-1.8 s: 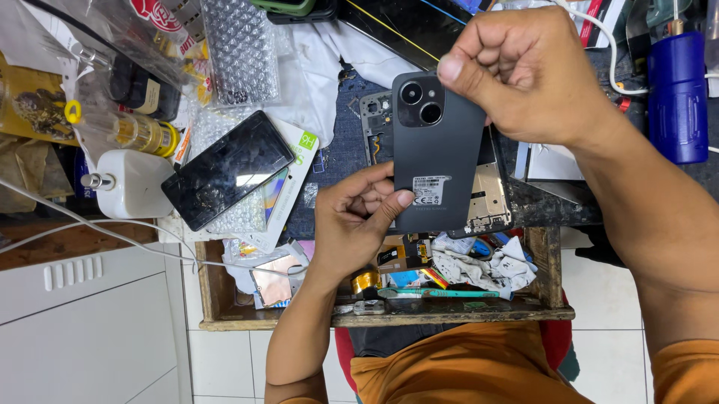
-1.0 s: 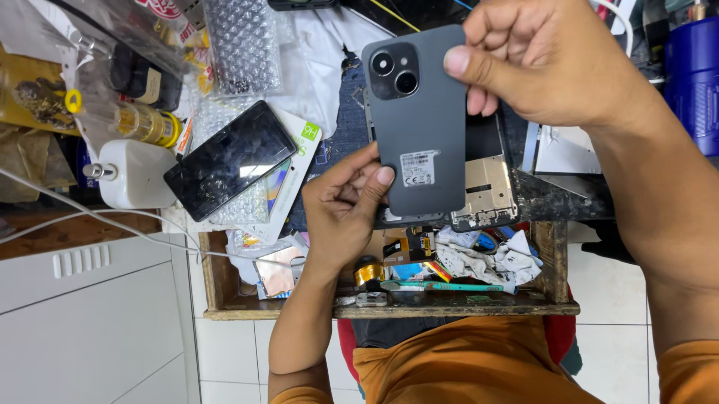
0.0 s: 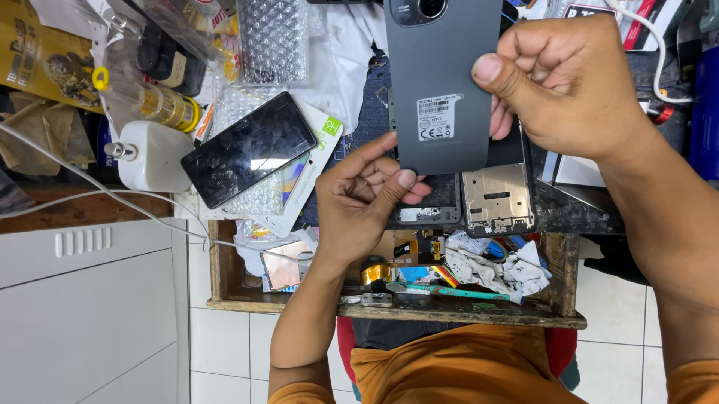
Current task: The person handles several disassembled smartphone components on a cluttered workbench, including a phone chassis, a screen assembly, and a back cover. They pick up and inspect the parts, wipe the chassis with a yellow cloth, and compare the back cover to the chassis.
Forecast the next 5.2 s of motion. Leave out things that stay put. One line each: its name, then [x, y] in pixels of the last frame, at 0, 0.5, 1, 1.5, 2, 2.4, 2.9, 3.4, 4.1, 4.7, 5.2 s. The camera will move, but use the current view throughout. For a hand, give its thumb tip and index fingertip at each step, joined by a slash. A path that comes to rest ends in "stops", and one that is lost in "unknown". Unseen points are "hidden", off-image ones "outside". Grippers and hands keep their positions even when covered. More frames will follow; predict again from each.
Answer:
dark gray phone back cover: [442, 73] [439, 74] [431, 105] [453, 108] [453, 111] [453, 111] [443, 168] [460, 199] [447, 80] [489, 31] [500, 17]
bubble wrap pouch with a part inside: [273, 34] [273, 34] [273, 34] [273, 34] [273, 34] [273, 34] [273, 34] [273, 34] [273, 34] [218, 16] [228, 16]
left hand: [409, 177]/[399, 132] [406, 174]/[396, 130] [418, 184]/[394, 125] [432, 190]/[414, 128] [433, 189]/[415, 128] [428, 187]/[417, 137] [383, 161]/[457, 159] [409, 174]/[469, 189] [336, 121]/[306, 97] [198, 18]/outside [210, 22]/outside
right hand: [481, 66]/[489, 92] [478, 69]/[488, 96] [463, 102]/[463, 57] [495, 40]/[500, 12] [497, 44]/[501, 16] [510, 31]/[506, 18] [492, 97]/[465, 74] [480, 125]/[486, 130] [475, 96]/[490, 92] [502, 29]/[551, 37] [517, 6]/[562, 7]

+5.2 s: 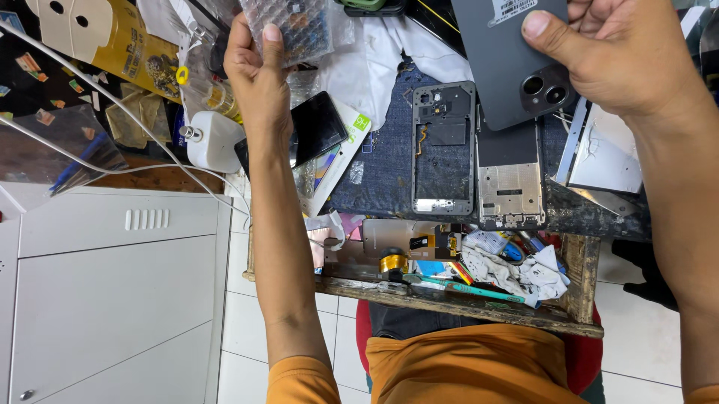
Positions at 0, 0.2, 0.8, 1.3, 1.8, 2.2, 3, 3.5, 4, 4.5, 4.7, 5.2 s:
dark gray phone back cover: [517, 34] [518, 30] [525, 26] [530, 22] [457, 95] [446, 118] [453, 60] [466, 44] [458, 58] [434, 102] [424, 116] [456, 134]
bubble wrap pouch with a part inside: [288, 22] [292, 27] [285, 22] [282, 8] [327, 21] stops
left hand: [273, 26]/[272, 7] [278, 32]/[274, 14] [268, 27]/[258, 9] [329, 12]/[330, 3] [435, 127]/[439, 119] [427, 135]/[430, 131] [426, 127]/[413, 91] [427, 133]/[414, 96] [391, 114]/[412, 120] [364, 101]/[370, 108] [391, 107]/[371, 102] [444, 146]/[417, 97]
right hand: [532, 25]/[573, 27] [539, 23]/[550, 33] [544, 17]/[560, 30] [556, 22]/[555, 25] [501, 67]/[502, 57] [485, 57]/[489, 74] [470, 74]/[482, 7] [495, 42]/[493, 1] [485, 59]/[476, 38] [506, 65]/[504, 58] [479, 90]/[480, 86] [474, 93]/[477, 91]

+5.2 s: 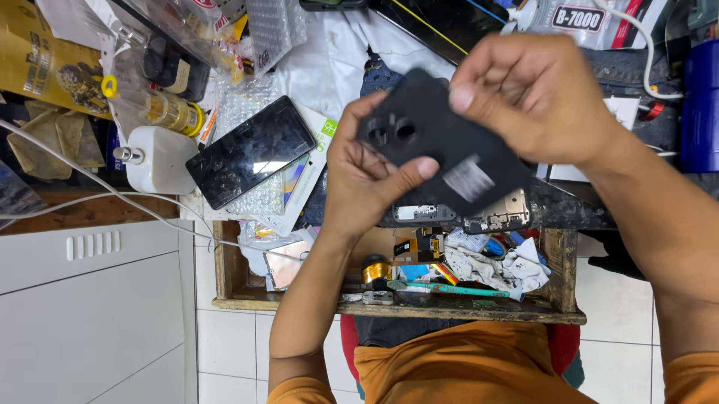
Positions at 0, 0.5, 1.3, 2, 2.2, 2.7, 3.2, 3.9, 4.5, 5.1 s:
dark gray phone back cover: [440, 144] [397, 164] [412, 159] [400, 167] [397, 170] [396, 171] [391, 169] [395, 172] stops
left hand: [430, 159]/[394, 105] [344, 137]/[444, 126] [355, 130]/[454, 125] [357, 142]/[436, 127] [353, 142]/[434, 133] [359, 145]/[435, 138] [348, 138]/[427, 127] [361, 142]/[434, 132] [367, 148]/[437, 135] [361, 145]/[435, 132]
right hand: [456, 96]/[458, 93] [453, 104]/[442, 86] [480, 83]/[459, 83] [461, 101]/[453, 89] [464, 110]/[454, 93] [463, 114]/[453, 94] [463, 113]/[451, 94] [461, 119]/[454, 101] [461, 118]/[455, 97] [466, 110]/[455, 95]

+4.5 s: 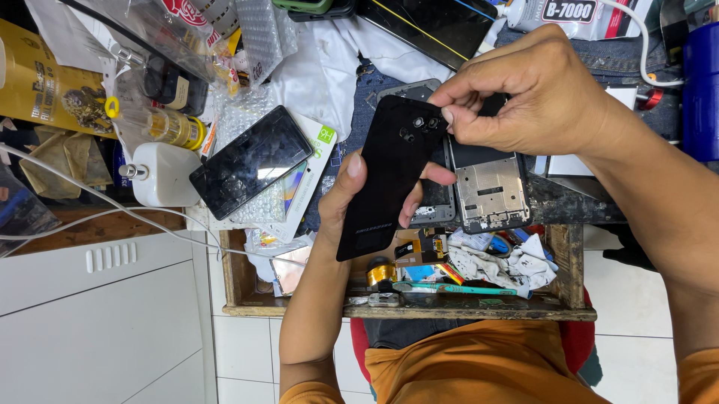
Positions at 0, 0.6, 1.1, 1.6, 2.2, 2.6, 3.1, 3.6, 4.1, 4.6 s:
dark gray phone back cover: [389, 176] [387, 175] [385, 176] [374, 169] [385, 177] [375, 170] [400, 183] stops
left hand: [353, 155]/[425, 138] [347, 152]/[423, 134] [343, 154]/[421, 134] [321, 148]/[407, 128] [336, 165]/[416, 135] [318, 152]/[410, 137] [373, 154]/[439, 152] [371, 153]/[441, 152] [374, 152]/[439, 165] [382, 155]/[438, 162]
right hand: [449, 120]/[442, 99] [453, 112]/[442, 98] [448, 116]/[440, 97] [456, 75]/[444, 76] [445, 111]/[438, 104] [503, 71]/[500, 104] [444, 118]/[443, 103] [447, 120]/[447, 109] stops

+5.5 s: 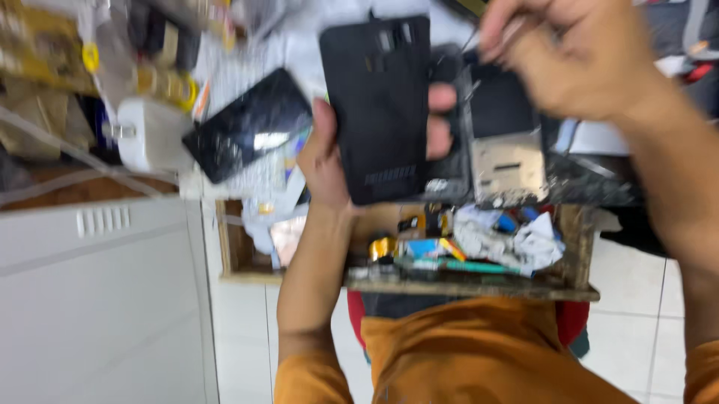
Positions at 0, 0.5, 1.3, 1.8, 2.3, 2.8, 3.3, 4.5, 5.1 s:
dark gray phone back cover: [380, 109] [320, 99] [401, 14] [409, 32] [408, 74] [407, 133] [410, 138] [432, 67] [426, 67]
left hand: [310, 96]/[417, 73] [245, 128]/[355, 67] [379, 103]/[373, 65] [378, 103]/[377, 85] [392, 110]/[389, 100] [384, 104]/[385, 82] [375, 101]/[373, 83] [373, 98]/[385, 89] [390, 104]/[384, 89]
right hand: [507, 31]/[485, 50] [419, 164]/[439, 158] [434, 97]/[435, 93] [437, 83]/[448, 73] [454, 63]/[463, 53] [436, 112]/[445, 102] [438, 119]/[446, 108] [473, 38]/[488, 29] [501, 10]/[491, 38]

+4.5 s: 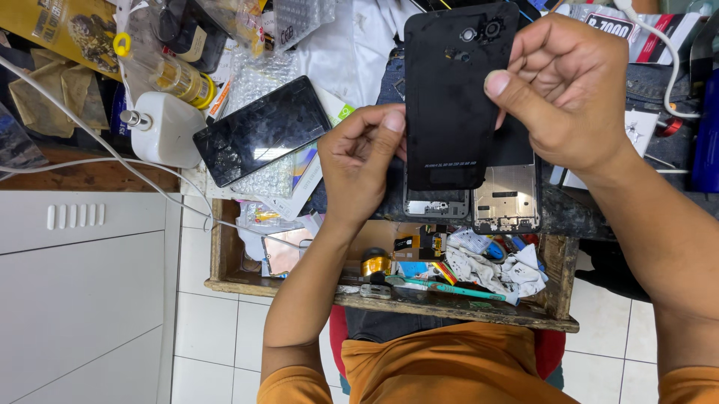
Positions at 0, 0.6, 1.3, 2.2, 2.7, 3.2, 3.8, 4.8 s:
dark gray phone back cover: [453, 98] [447, 97] [427, 86] [423, 40] [361, 80] [431, 96] [450, 108] [448, 56]
left hand: [395, 120]/[406, 113] [409, 127]/[405, 113] [399, 123]/[392, 108] [399, 120]/[392, 96] [375, 134]/[381, 73] [367, 121]/[459, 124] [391, 120]/[472, 136] [422, 125]/[429, 112]
right hand: [493, 77]/[507, 70] [522, 56]/[508, 79] [491, 79]/[486, 80] [472, 109]/[464, 67] [442, 166]/[455, 164] [513, 64]/[527, 6] [515, 51]/[530, 33] [523, 45]/[524, 32]

